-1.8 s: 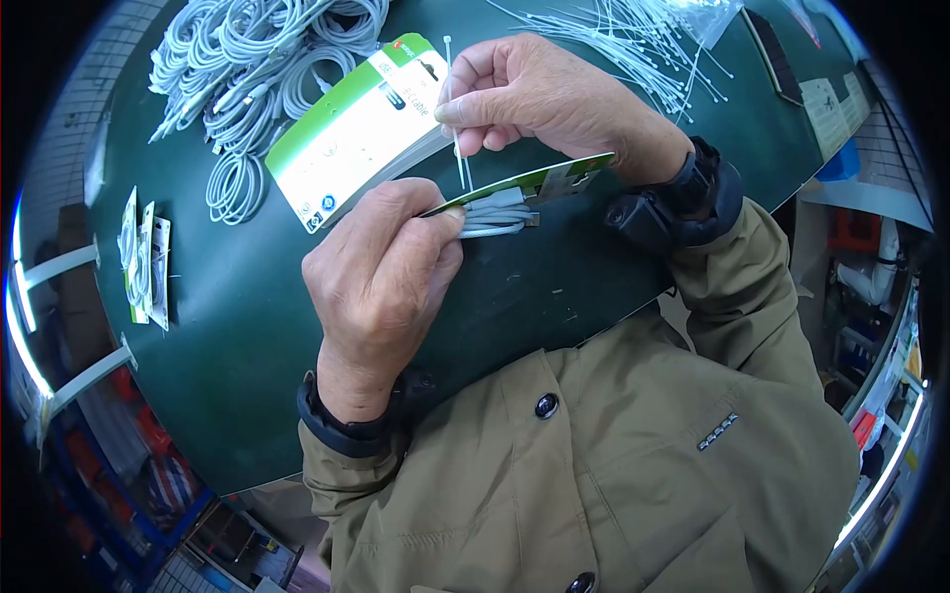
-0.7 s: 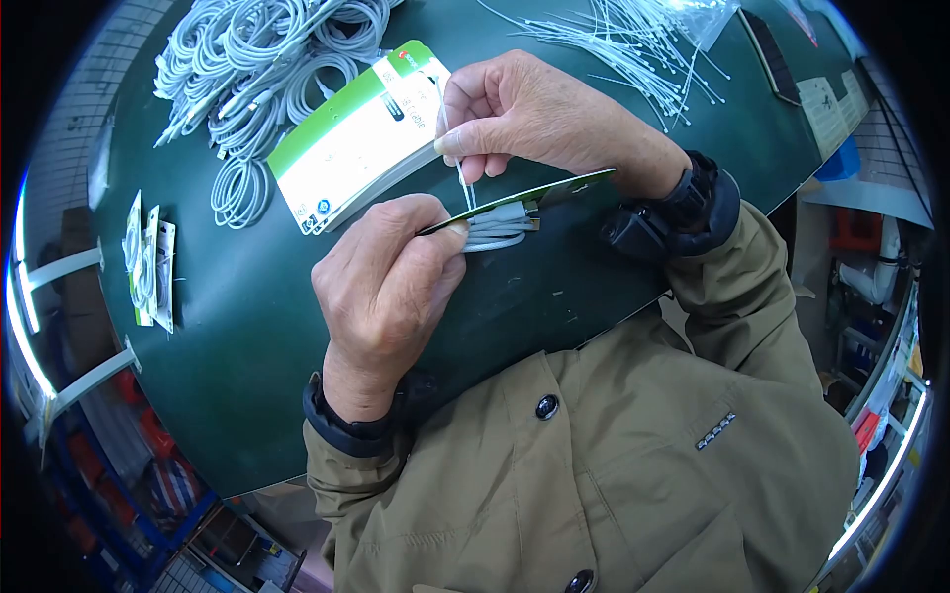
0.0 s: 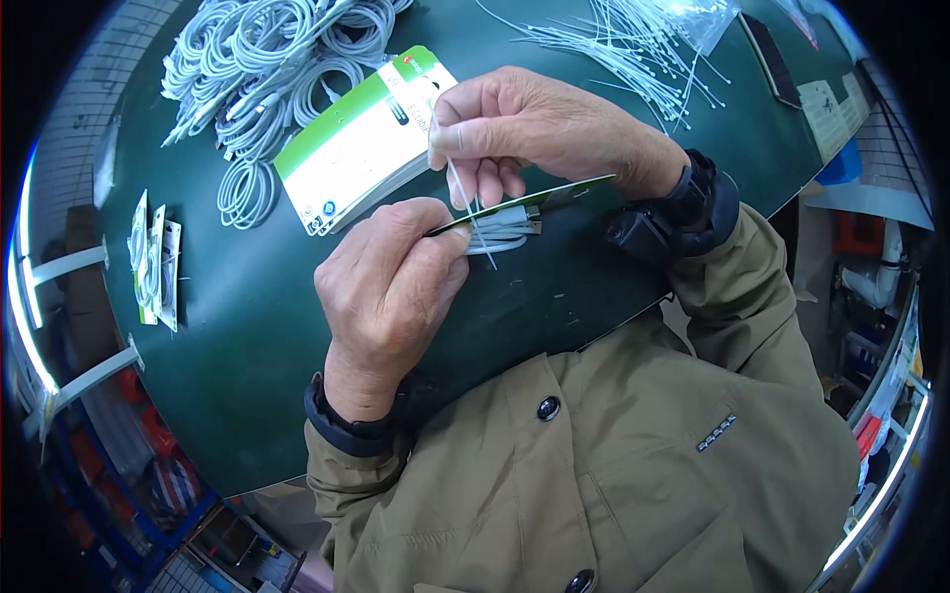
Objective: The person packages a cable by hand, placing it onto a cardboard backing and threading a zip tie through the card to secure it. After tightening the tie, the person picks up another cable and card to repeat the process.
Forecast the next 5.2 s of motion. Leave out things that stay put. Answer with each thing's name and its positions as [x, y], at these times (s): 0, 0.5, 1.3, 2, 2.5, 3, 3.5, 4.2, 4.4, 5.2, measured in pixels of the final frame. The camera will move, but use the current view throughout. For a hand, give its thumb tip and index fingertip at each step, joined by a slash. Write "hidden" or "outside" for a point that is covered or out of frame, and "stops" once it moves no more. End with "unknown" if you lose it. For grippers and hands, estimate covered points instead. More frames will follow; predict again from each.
green and white cardboard backing card: [520, 202] [520, 201] [480, 221] [446, 247] [457, 258] [460, 260] [463, 260] [465, 257] [464, 258] [455, 256]
coiled white USB cable: [497, 231] [497, 231] [460, 249] [444, 238] [453, 243] [459, 243] [465, 245] [469, 242] [468, 241] [456, 248]
white zip tie: [460, 190] [475, 219] [435, 185] [408, 193] [410, 178] [418, 197] [418, 189] [416, 189] [414, 188] [401, 207]
left hand: [444, 240]/[448, 239] [448, 234]/[455, 236] [424, 243]/[421, 224] [414, 229]/[414, 205] [424, 227]/[421, 208] [433, 228]/[430, 215] [439, 231]/[436, 217] [440, 233]/[441, 209] [440, 230]/[440, 206] [428, 225]/[427, 193]
right hand: [449, 171]/[455, 179] [457, 181]/[461, 187] [471, 126]/[443, 96] [437, 208]/[409, 167] [415, 192]/[420, 178] [410, 185]/[413, 176] [403, 176]/[407, 165] [391, 175]/[398, 162] [390, 176]/[395, 162] [414, 231]/[385, 221]

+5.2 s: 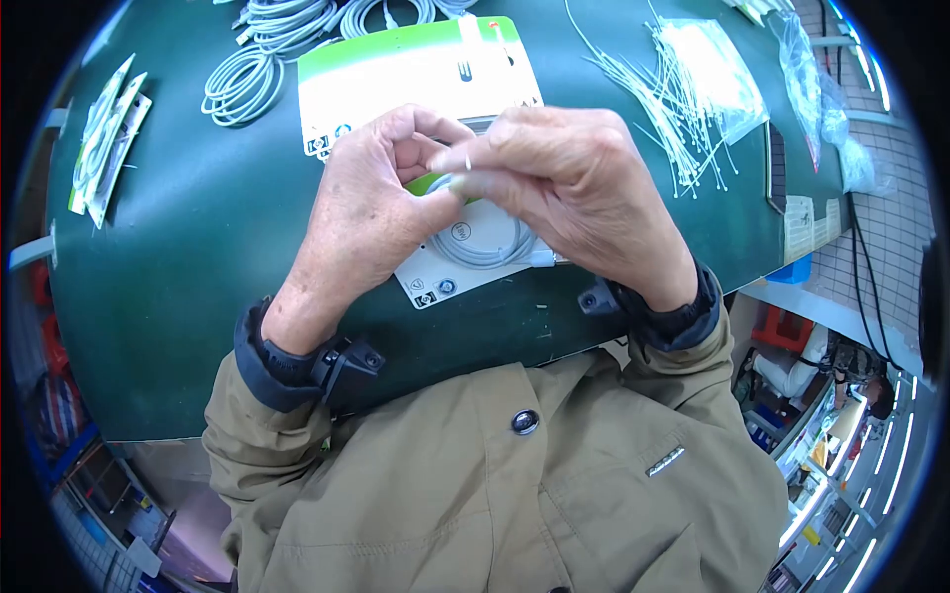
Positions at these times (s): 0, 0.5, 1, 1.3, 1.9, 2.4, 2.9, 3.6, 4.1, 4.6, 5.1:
green and white cardboard backing card: [475, 234] [464, 210] [449, 211] [441, 212] [441, 212] [440, 211] [440, 209] [442, 205] stops
coiled white USB cable: [479, 227] [456, 209] [446, 210] [438, 209] stops
white zip tie: [468, 160] [469, 190] [455, 176] [448, 174] [444, 171] [440, 169] [441, 167] [435, 162] [436, 158] [439, 175] [443, 177]
left hand: [459, 192]/[470, 159] [430, 187]/[452, 159] [420, 190]/[444, 158] [408, 188]/[435, 158] [407, 189]/[436, 161] [410, 189]/[438, 161] [409, 186]/[435, 156] [412, 179]/[434, 157] [411, 182]/[434, 157] stops
right hand: [467, 191]/[443, 167] [487, 217]/[475, 201] [490, 200]/[482, 196] [483, 200]/[481, 201] [474, 198]/[473, 195] [462, 192]/[463, 188] [464, 183]/[461, 179] [469, 173]/[425, 150] [473, 179]/[430, 164] [465, 212]/[453, 211] [464, 219]/[469, 217]

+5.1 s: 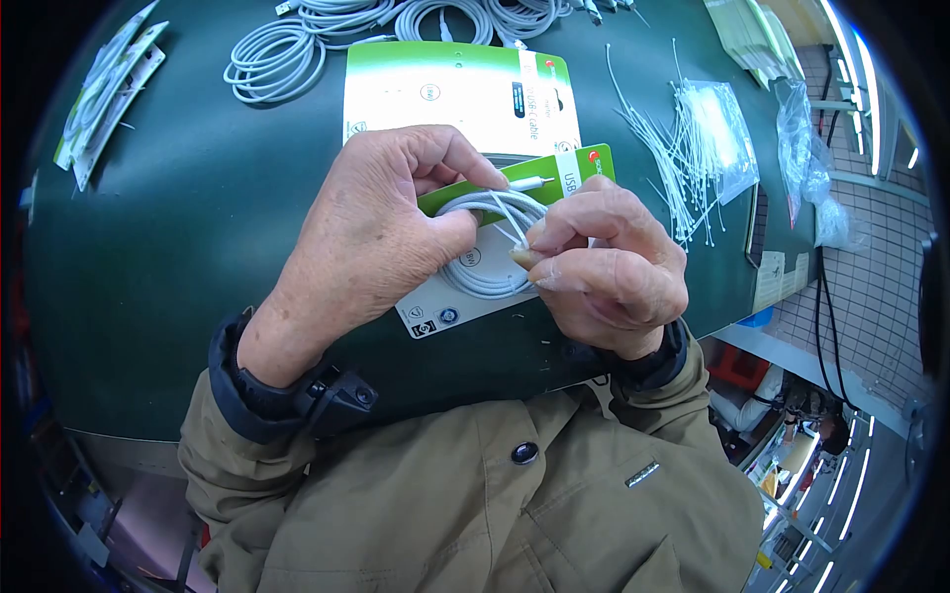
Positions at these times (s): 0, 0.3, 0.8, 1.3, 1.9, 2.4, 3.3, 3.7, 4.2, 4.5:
green and white cardboard backing card: [497, 242] [490, 240] [486, 241] [483, 242] [480, 249] [485, 254] [554, 246] [554, 277] [583, 298] [574, 308]
coiled white USB cable: [488, 243] [483, 242] [480, 241] [477, 241] [470, 249] [479, 253] [511, 257] [525, 290] [549, 304] [545, 317]
white zip tie: [511, 219] [500, 215] [498, 208] [492, 205] [489, 207] [486, 218] [460, 215] [508, 242] [542, 234] [527, 249]
left hand: [457, 217]/[491, 188] [454, 215]/[487, 187] [455, 218]/[489, 189] [459, 215]/[487, 192] [472, 221]/[484, 198] [468, 226]/[487, 200] [463, 223]/[506, 184] [475, 271]/[546, 226] [512, 311]/[568, 278] [505, 311]/[543, 294]
right hand: [517, 262]/[539, 268] [517, 248]/[528, 256] [522, 240]/[526, 243] [512, 232]/[516, 231] [515, 246]/[492, 223] [501, 252]/[496, 251] [585, 251]/[516, 176] [544, 214]/[554, 197] [565, 213]/[563, 212] [553, 221]/[559, 220]

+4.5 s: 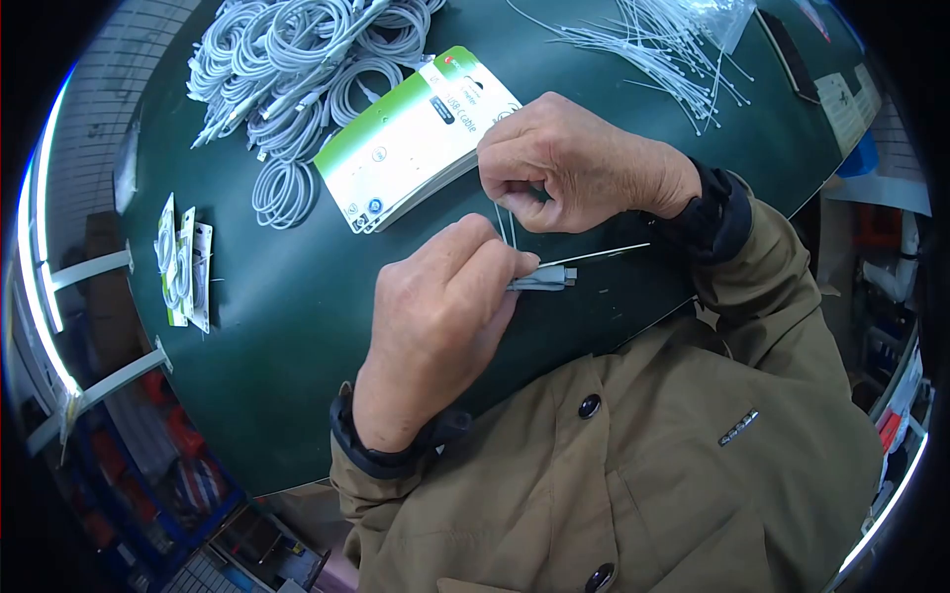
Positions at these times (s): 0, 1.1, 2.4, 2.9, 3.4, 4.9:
green and white cardboard backing card: [564, 259] [438, 153] [439, 166] [454, 171] [459, 155] [482, 125]
coiled white USB cable: [537, 280] [450, 191] [448, 198] [467, 197] [473, 185] [490, 170]
left hand: [504, 289]/[514, 264] [438, 170]/[409, 118] [444, 167]/[422, 139] [436, 177]/[413, 152] [471, 170]/[427, 137] [564, 221]/[548, 190]
right hand: [520, 189]/[518, 187] [474, 123]/[453, 144] [440, 156]/[434, 38] [444, 158]/[442, 135] [455, 135]/[458, 122] [476, 117]/[487, 81]

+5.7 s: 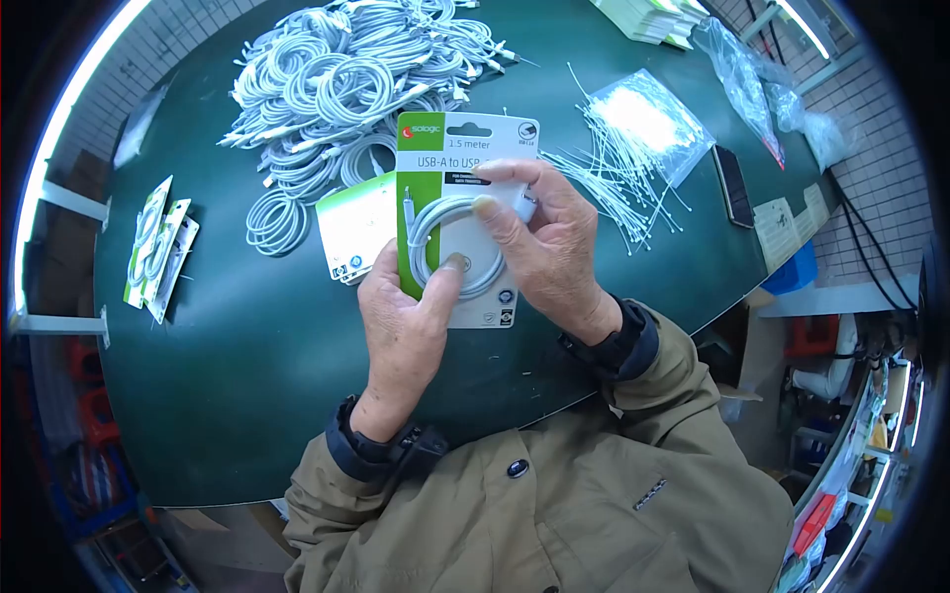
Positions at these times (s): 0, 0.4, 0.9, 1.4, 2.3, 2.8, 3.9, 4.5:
green and white cardboard backing card: [463, 219] [465, 246] [425, 250] [415, 242] [441, 247] [424, 243] [438, 244] [451, 221]
coiled white USB cable: [457, 246] [453, 267] [431, 255] [428, 245] [454, 259] [434, 251] [442, 248] [456, 218]
left hand: [451, 259]/[445, 232] [426, 280]/[410, 238] [417, 261]/[396, 190] [409, 232]/[387, 203] [442, 243]/[426, 212] [418, 232]/[363, 179] [429, 247]/[409, 200] [452, 277]/[474, 255]
right hand: [475, 204]/[484, 171] [483, 205]/[492, 146] [453, 251]/[410, 193] [438, 234]/[437, 172] [475, 193]/[462, 139] [441, 237]/[427, 200] [443, 221]/[452, 195] [464, 206]/[469, 177]

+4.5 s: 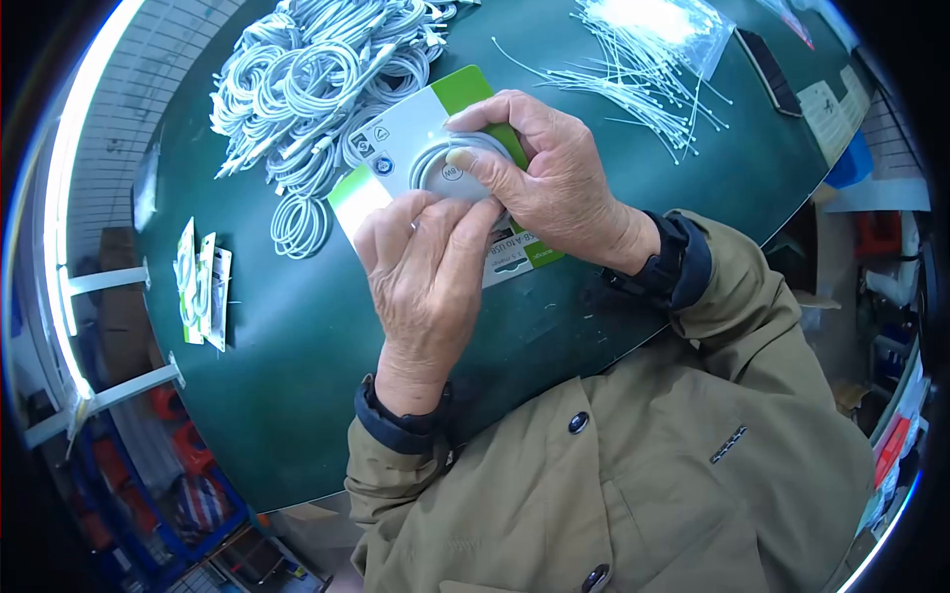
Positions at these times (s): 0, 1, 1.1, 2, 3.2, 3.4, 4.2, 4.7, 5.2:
green and white cardboard backing card: [453, 178] [447, 200] [446, 200] [337, 208] [360, 206] [366, 206] [374, 215] [478, 254] [425, 231]
coiled white USB cable: [457, 173] [457, 214] [457, 216] [375, 217] hidden hidden hidden [494, 270] [430, 236]
white zip tie: hidden hidden hidden hidden [306, 180] [313, 178] [334, 169] [450, 210] hidden
white zip tie: [531, 70] [531, 70] [531, 70] [508, 60] [476, 178] [466, 182] [464, 211] [470, 190] [416, 214]
left hand: [475, 236]/[488, 209] [419, 212]/[414, 187] [424, 216]/[417, 187] [331, 262]/[318, 214] [405, 225]/[380, 226] [411, 226]/[384, 227] [418, 232]/[403, 225] [460, 267]/[434, 257] [359, 209]/[360, 181]
right hand: [461, 158]/[455, 125] [453, 188]/[446, 153] [452, 193]/[440, 159] [519, 63]/[524, 56] [444, 203]/[442, 185] [443, 200]/[441, 185] [451, 221]/[444, 216] [485, 200]/[467, 177] [452, 225]/[435, 220]

